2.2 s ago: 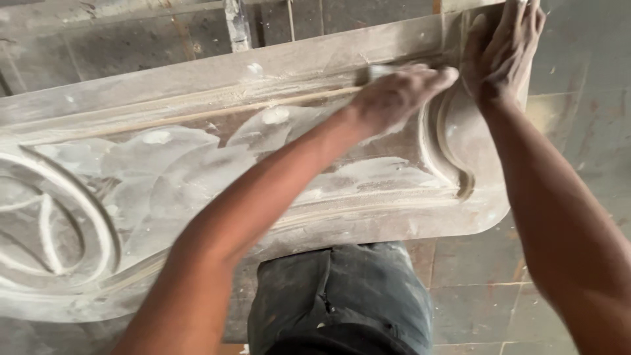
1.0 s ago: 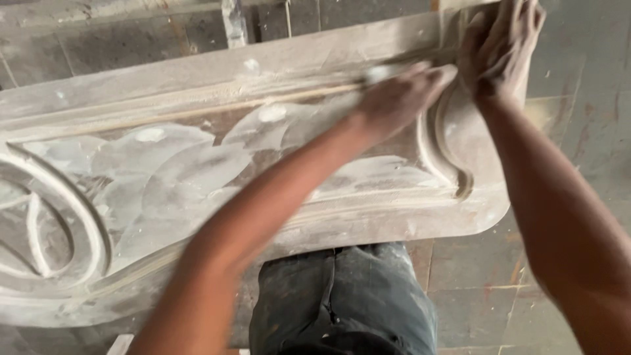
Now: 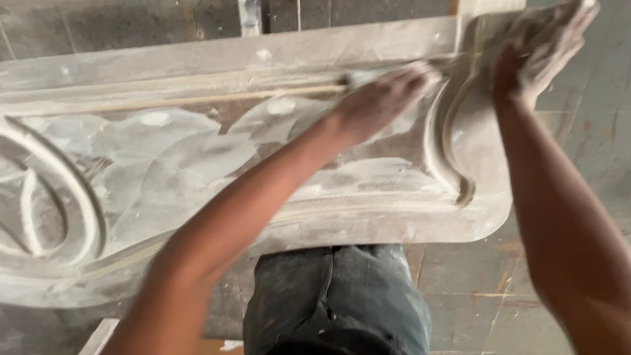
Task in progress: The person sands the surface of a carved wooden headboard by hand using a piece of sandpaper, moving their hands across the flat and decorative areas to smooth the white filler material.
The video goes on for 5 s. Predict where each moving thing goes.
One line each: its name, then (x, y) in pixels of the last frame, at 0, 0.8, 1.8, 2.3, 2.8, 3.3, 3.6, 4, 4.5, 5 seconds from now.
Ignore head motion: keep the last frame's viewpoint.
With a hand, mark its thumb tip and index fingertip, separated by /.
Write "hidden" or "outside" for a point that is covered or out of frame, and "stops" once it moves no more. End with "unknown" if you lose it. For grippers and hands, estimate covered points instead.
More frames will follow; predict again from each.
folded gray sandpaper: (365, 79) (400, 74) (306, 89) (146, 103) (27, 113) (10, 103) (158, 85) hidden hidden hidden
left hand: (434, 92)/(437, 74) (443, 83)/(456, 77) (350, 103)/(363, 103) (185, 126)/(194, 106) (105, 115)/(111, 101) (19, 99)/(26, 91) (185, 94)/(190, 90) (41, 96)/(30, 87) (131, 101)/(131, 100) (233, 90)/(238, 88)
right hand: (524, 27)/outside (531, 9)/outside (464, 23)/(500, 15) (289, 85)/(315, 69) (306, 85)/(312, 63) (314, 91)/(315, 62) (312, 83)/(314, 59) (310, 83)/(317, 61) (376, 44)/(396, 13) (398, 39)/(409, 22)

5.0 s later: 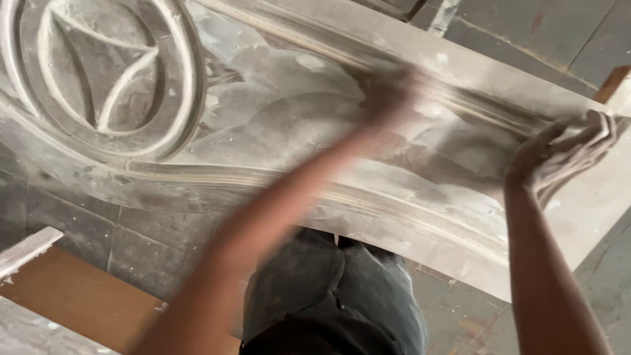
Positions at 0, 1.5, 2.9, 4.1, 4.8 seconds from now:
folded gray sandpaper: hidden (546, 136) (607, 156) hidden hidden
left hand: (397, 81)/(402, 83) (376, 109)/(371, 106) (250, 68)/(249, 39) (222, 78)/(208, 49) (205, 79)/(172, 53)
right hand: (570, 122)/(584, 113) (558, 137)/(559, 137) (581, 152)/(591, 146) (280, 51)/(275, 26) (178, 24)/(167, 9)

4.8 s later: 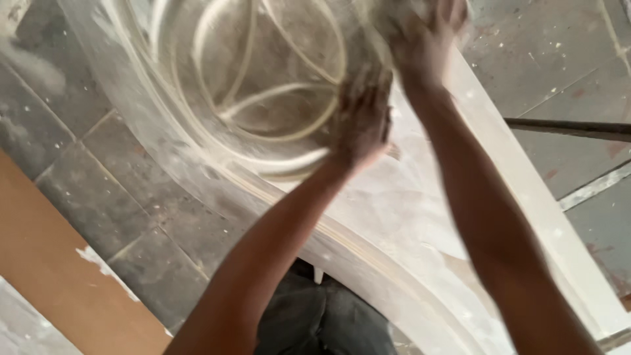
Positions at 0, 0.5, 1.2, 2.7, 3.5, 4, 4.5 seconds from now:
folded gray sandpaper: hidden hidden hidden hidden (470, 65) (435, 74) (444, 71)
left hand: (397, 108)/(392, 68) (369, 112)/(390, 75) (315, 17)/outside (317, 22)/outside (312, 15)/outside stops
right hand: (407, 39)/(408, 18) (423, 45)/(431, 40) outside outside (458, 57)/(471, 53) (469, 101)/(440, 71) (445, 84)/(456, 80)

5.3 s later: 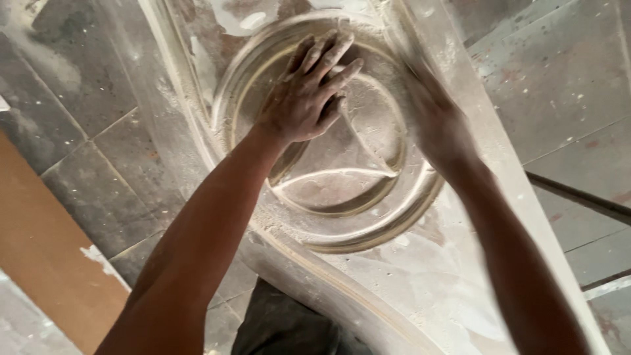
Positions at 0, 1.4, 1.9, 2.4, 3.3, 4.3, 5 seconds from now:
folded gray sandpaper: (406, 61) (409, 36) (393, 2) (423, 60) (445, 95) (400, 232) (439, 216)
left hand: (342, 101)/(360, 58) (347, 96)/(362, 55) (349, 94)/(361, 50) (352, 94)/(367, 47) (355, 88)/(371, 48) (388, 257)/(418, 243) (452, 228)/(466, 210)
right hand: (433, 108)/(407, 78) (419, 76)/(402, 38) (426, 93)/(404, 54) (446, 118)/(420, 78) (461, 146)/(443, 105) (544, 199)/(560, 188) (555, 193)/(565, 181)

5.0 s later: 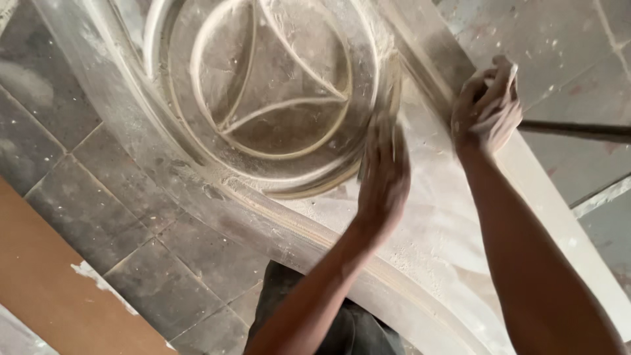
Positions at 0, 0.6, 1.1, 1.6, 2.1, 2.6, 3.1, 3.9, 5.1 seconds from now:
folded gray sandpaper: (375, 130) hidden hidden hidden hidden hidden hidden (192, 138) (204, 154)
left hand: (394, 143)/(397, 113) (427, 74)/(411, 39) (404, 84)/(408, 43) (392, 81)/(407, 47) (355, 157)/(390, 141) (333, 193)/(353, 171) (291, 186)/(322, 182) (222, 172)/(240, 162) (220, 187)/(231, 185)
right hand: (489, 78)/(496, 63) (489, 66)/(497, 51) (487, 68)/(501, 50) (492, 71)/(501, 51) (494, 76)/(504, 51) (505, 87)/(526, 58) (420, 155)/(447, 136) (421, 162)/(444, 140) (412, 193)/(427, 175)

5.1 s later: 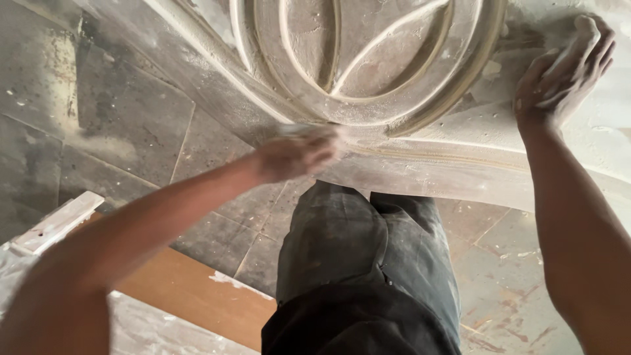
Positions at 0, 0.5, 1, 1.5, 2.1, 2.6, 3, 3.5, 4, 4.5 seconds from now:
folded gray sandpaper: (301, 131) (335, 130) (349, 134) (407, 38) outside (439, 105) (430, 115) (440, 90) (474, 56) hidden
left hand: (330, 156)/(338, 152) (353, 153)/(366, 146) (360, 147)/(402, 140) (479, 91)/(501, 52) outside (401, 114)/(448, 111) (427, 48)/(454, 55) (418, 43)/(441, 34) (423, 28)/(444, 29) (427, 30)/(445, 27)
right hand: (557, 62)/(575, 28) (562, 62)/(581, 27) (565, 57)/(581, 26) (558, 62)/(587, 28) (566, 48)/(613, 13) (503, 83)/(500, 39) (417, 121)/(436, 87) (431, 99)/(451, 74) (451, 70)/(482, 46) (413, 93)/(448, 74)

